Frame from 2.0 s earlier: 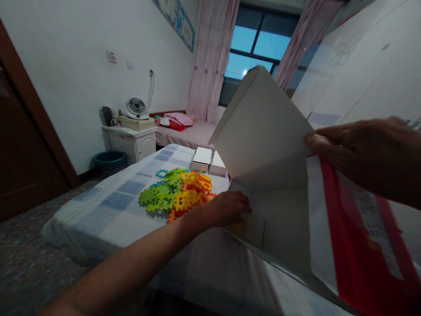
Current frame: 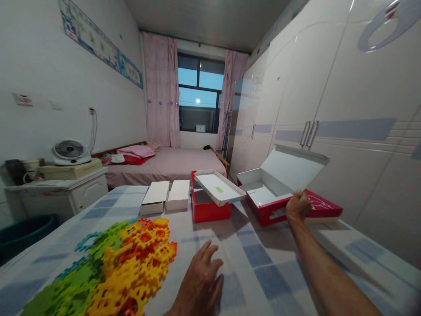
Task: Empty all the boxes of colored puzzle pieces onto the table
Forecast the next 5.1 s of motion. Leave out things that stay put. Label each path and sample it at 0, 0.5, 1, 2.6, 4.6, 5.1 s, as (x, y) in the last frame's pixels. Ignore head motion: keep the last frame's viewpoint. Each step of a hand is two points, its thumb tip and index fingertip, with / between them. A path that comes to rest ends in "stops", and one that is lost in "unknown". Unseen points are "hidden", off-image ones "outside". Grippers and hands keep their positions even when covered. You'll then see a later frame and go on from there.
red shoebox with hinged lid: (268, 197) (253, 196) (249, 198) stops
magenta patterned box lid: (320, 205) (320, 205) (320, 205) hidden (294, 167) (279, 171)
left hand: (213, 275)/(222, 266) (211, 277)/(217, 268) (205, 275)/(216, 266) (204, 272)/(215, 263) unknown
right hand: (299, 192)/(292, 193) (280, 195)/(275, 199) (295, 208)/(299, 203) unknown

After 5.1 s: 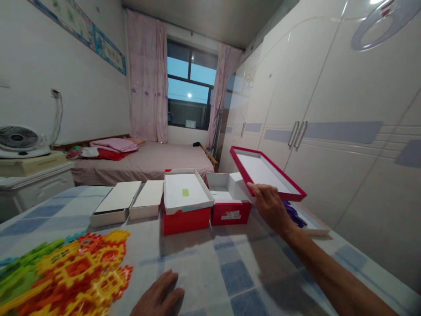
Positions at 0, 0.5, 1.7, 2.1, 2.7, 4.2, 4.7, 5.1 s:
magenta patterned box lid: (266, 173) (236, 188) stops
shallow beige box tray: (304, 222) (303, 219) hidden hidden hidden hidden (330, 263) (308, 243)
bunch of purple puzzle pieces: (293, 214) (284, 209) outside outside outside (95, 308) stops
right hand: (257, 197)/(247, 183) (283, 214)/(285, 209) unknown

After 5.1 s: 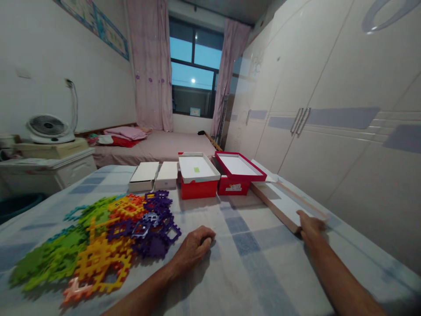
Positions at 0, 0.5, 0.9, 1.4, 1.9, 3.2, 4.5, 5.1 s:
shallow beige box tray: (293, 206) (280, 195) (277, 193) stops
bunch of purple puzzle pieces: (151, 226) (151, 226) (151, 226) (151, 226) (151, 226) (151, 226) (184, 228) (193, 241)
pile of multicolored puzzle pieces: (86, 241) (86, 241) (86, 241) (102, 248) (104, 243) (136, 240) (154, 239) (161, 245)
left hand: (209, 241)/(218, 242) (210, 244)/(220, 242) (106, 227)/(116, 216) (51, 236)/(54, 231) (69, 229)/(73, 220) outside/(164, 290) (139, 198)/(132, 191) (201, 214)/(202, 196)

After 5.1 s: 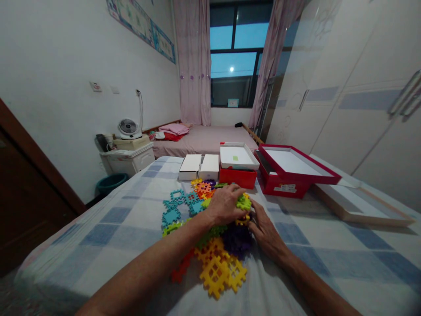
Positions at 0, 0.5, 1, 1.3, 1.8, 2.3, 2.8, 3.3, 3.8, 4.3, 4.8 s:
bunch of purple puzzle pieces: (238, 238) (239, 242) (239, 242) (239, 242) (239, 242) (255, 249) (256, 254) (256, 250) (256, 245) (251, 253) (251, 253)
pile of multicolored puzzle pieces: (207, 233) (210, 230) (210, 230) (209, 231) (211, 229) (222, 232) (229, 235) (229, 229) (226, 224) (221, 225) (221, 227)
left hand: (247, 212)/(247, 192) (207, 179)/(205, 183) (221, 188)/(218, 183) (247, 199)/(251, 188) (176, 209)/(172, 200) (211, 197)/(206, 190) (257, 194)/(259, 187) (226, 310)/(248, 259) (210, 223)/(210, 194) (141, 224)/(141, 209) (202, 190)/(201, 187)
right hand: (248, 219)/(247, 199) (258, 214)/(255, 198) (257, 216)/(255, 198) (258, 217)/(256, 198) (257, 216)/(258, 198) (261, 221)/(258, 199) (264, 220)/(262, 198) (264, 219)/(261, 197) (268, 218)/(265, 196) (275, 226)/(274, 208) (276, 226)/(269, 219)

